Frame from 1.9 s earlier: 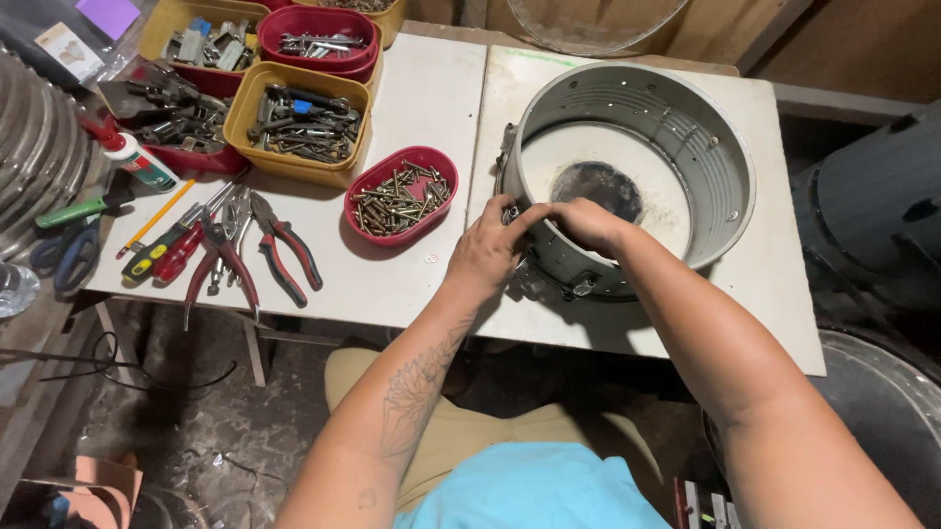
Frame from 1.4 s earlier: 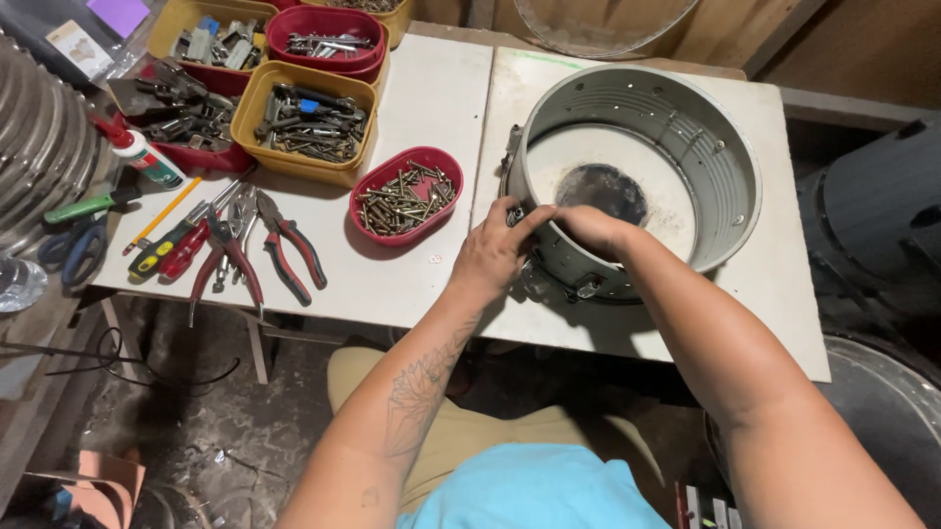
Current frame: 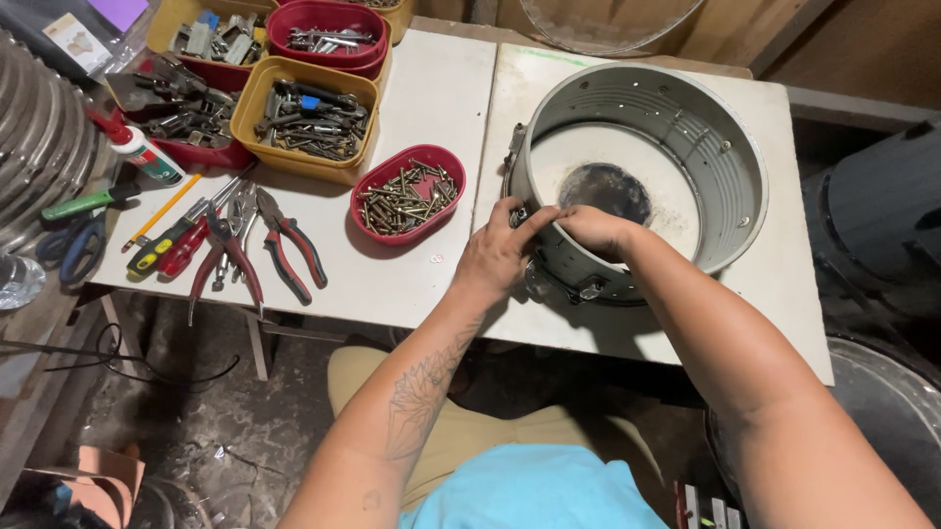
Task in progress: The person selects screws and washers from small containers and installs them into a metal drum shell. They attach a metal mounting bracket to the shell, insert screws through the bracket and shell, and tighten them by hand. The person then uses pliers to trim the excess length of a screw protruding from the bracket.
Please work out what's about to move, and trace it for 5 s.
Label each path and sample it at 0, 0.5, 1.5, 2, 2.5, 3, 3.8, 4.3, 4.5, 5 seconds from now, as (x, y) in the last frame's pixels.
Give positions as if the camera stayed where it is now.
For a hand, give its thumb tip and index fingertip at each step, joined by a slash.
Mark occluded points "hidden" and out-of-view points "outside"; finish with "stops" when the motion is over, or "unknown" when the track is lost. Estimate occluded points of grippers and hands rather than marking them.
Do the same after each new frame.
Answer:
right hand: (536, 227)/(539, 242) (535, 222)/(545, 246) (533, 228)/(542, 246) (532, 225)/(546, 248) (535, 228)/(542, 246) (537, 230)/(542, 243) (540, 231)/(544, 244) (539, 231)/(541, 246) (540, 232)/(542, 248) (576, 204)/(567, 196)

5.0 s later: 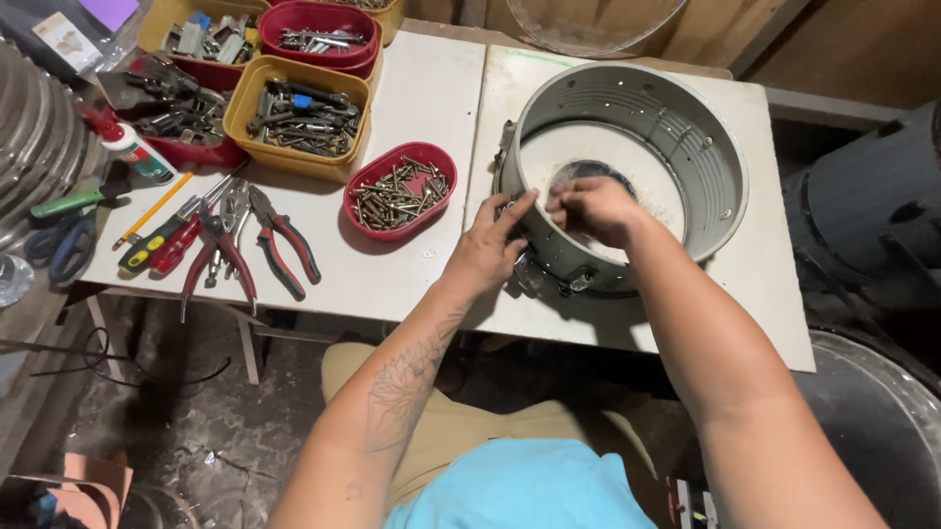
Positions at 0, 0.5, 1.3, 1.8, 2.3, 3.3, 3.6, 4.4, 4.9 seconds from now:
small metal screw: hidden hidden hidden (460, 237) (447, 253) (441, 255) (439, 255) (414, 257) (409, 269)
left hand: (524, 246)/(537, 195) (543, 224)/(532, 216) (513, 204)/(506, 215) (466, 237)/(467, 229) (445, 255)/(448, 248) (440, 261)/(435, 245) (439, 262)/(438, 248) (414, 262)/(410, 251) (403, 269)/(404, 263)
right hand: (566, 198)/(557, 191) (547, 229)/(537, 177) (512, 230)/(516, 215) (472, 223)/(467, 232) (462, 242)/(453, 246) (448, 243)/(447, 256) (445, 244)/(446, 261) (447, 246)/(445, 249) (430, 263)/(425, 254)

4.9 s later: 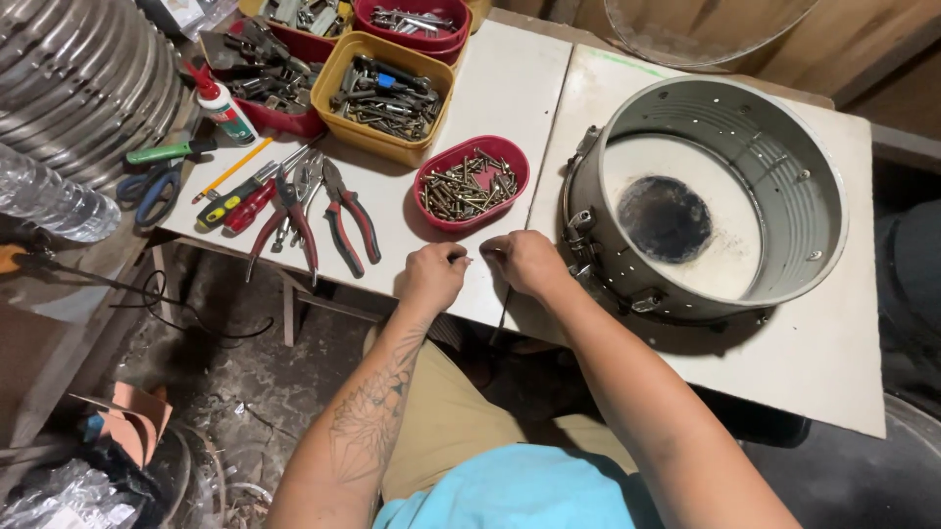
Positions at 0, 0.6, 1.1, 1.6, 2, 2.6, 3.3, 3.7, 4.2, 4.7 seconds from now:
small metal screw: (469, 260) (470, 259) (468, 257) (465, 257) (479, 255) (491, 257) hidden hidden hidden hidden
left hand: (464, 260)/(464, 254) (462, 260)/(463, 252) (463, 259)/(462, 251) (458, 258)/(458, 250) (477, 254)/(476, 246) (488, 257)/(488, 252) (530, 300)/(528, 293) (539, 299)/(535, 291) (551, 287)/(546, 278) (546, 279)/(543, 270)
right hand: (488, 257)/(483, 247) (486, 252)/(486, 245) (488, 259)/(491, 254) (486, 267)/(497, 256) (500, 248)/(500, 247) (503, 255)/(500, 249) (548, 302)/(558, 310) (587, 299)/(589, 296) (582, 313)/(594, 317) (610, 314)/(618, 316)

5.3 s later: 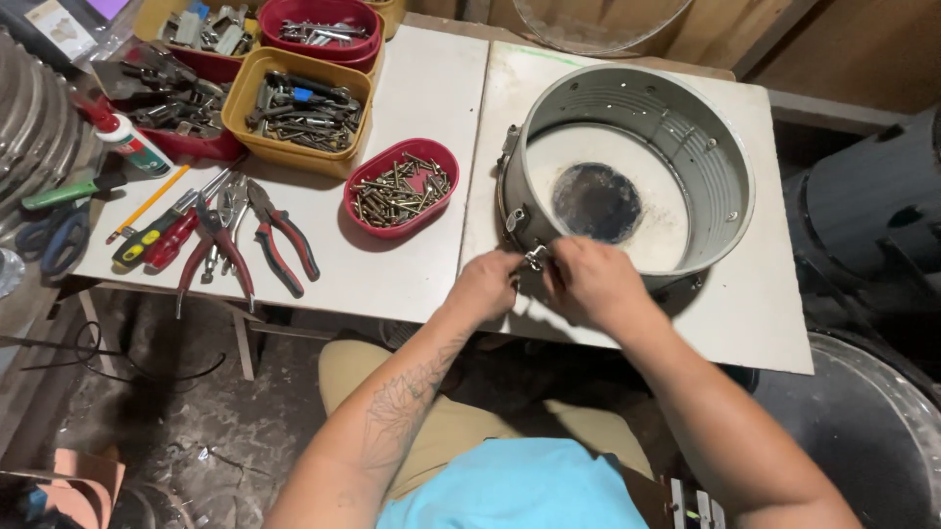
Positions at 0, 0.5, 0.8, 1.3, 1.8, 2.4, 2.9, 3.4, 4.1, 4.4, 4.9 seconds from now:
chrome mounting bracket: (534, 262) (533, 256) (535, 256) (535, 259) (537, 260) (539, 257) (537, 256) (537, 256) (550, 259) (558, 260) (541, 258)
left hand: (514, 283)/(525, 265) (544, 291)/(536, 283) (552, 277)/(546, 268) (557, 276)/(547, 267) (555, 273)/(547, 267) (554, 273)/(548, 267) (545, 275)/(543, 272) (549, 275)/(551, 275) (579, 269)/(599, 233) (567, 261)/(573, 220) (555, 277)/(529, 285)
right hand: (551, 278)/(562, 265) (540, 245)/(543, 236) (543, 246)/(549, 240) (547, 255)/(556, 246) (551, 258)/(552, 232) (565, 241)/(571, 261) (560, 241)/(566, 261) (567, 237)/(572, 256) (579, 243)/(574, 242) (579, 237)/(571, 235) (637, 264)/(614, 260)

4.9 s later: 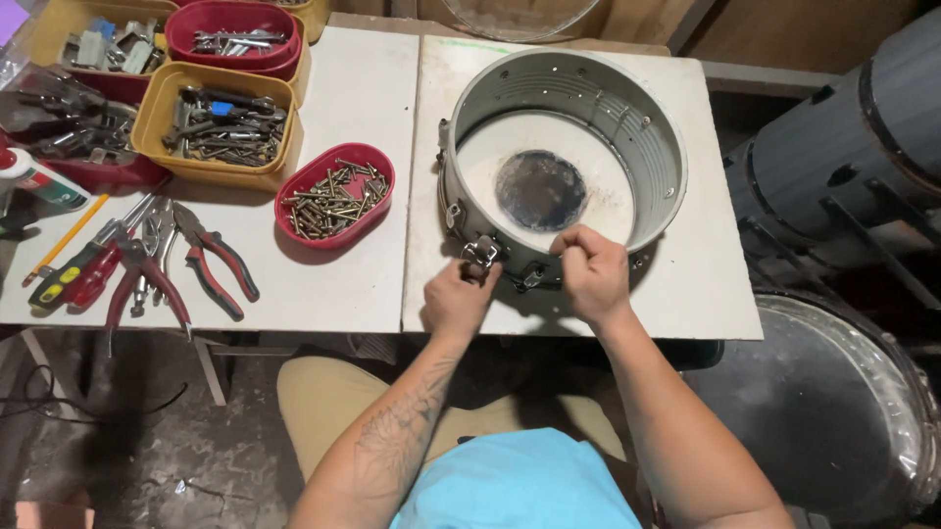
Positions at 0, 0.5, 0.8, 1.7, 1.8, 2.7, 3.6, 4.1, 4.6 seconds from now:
chrome mounting bracket: (481, 254) (483, 252) (480, 252) (479, 257) (477, 264) (486, 278) (475, 265) (472, 259) (478, 253)
left hand: (500, 272)/(475, 283) (505, 263)/(502, 269) (504, 262)/(498, 269) (495, 279)/(486, 284) (493, 287)/(483, 292) (496, 304)/(472, 309) (492, 296)/(490, 297) (486, 270)/(482, 265) (480, 261)/(488, 262)
right hand: (573, 252)/(550, 250) (581, 224)/(558, 217) (541, 277)/(531, 265) (497, 289)/(497, 275) (497, 295)/(496, 273) (494, 306)/(496, 289) (484, 266)/(493, 254) (453, 201)/(455, 197) (452, 189)/(454, 188)

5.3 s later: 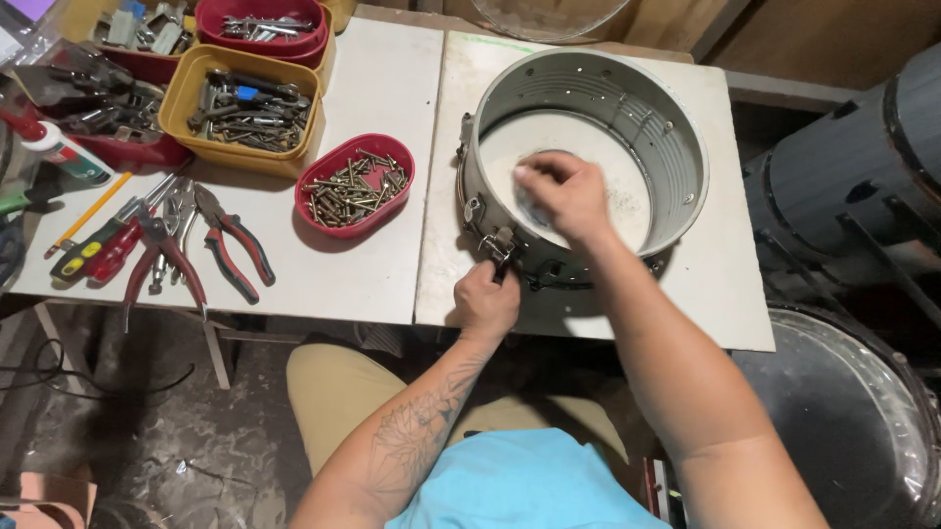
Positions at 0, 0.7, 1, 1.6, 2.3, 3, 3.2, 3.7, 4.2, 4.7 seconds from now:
left hand: (509, 268)/(501, 286) (512, 260)/(496, 265) (516, 263)/(469, 235) (512, 259)/(518, 208) (517, 259)/(519, 207) (519, 260)/(519, 206) stops
right hand: (505, 182)/(514, 170) (529, 237)/(529, 235) (532, 243)/(531, 243) (534, 239)/(539, 240) (527, 237)/(525, 241) (543, 234)/(528, 230) (539, 235)/(533, 235) (532, 236)/(532, 236) stops

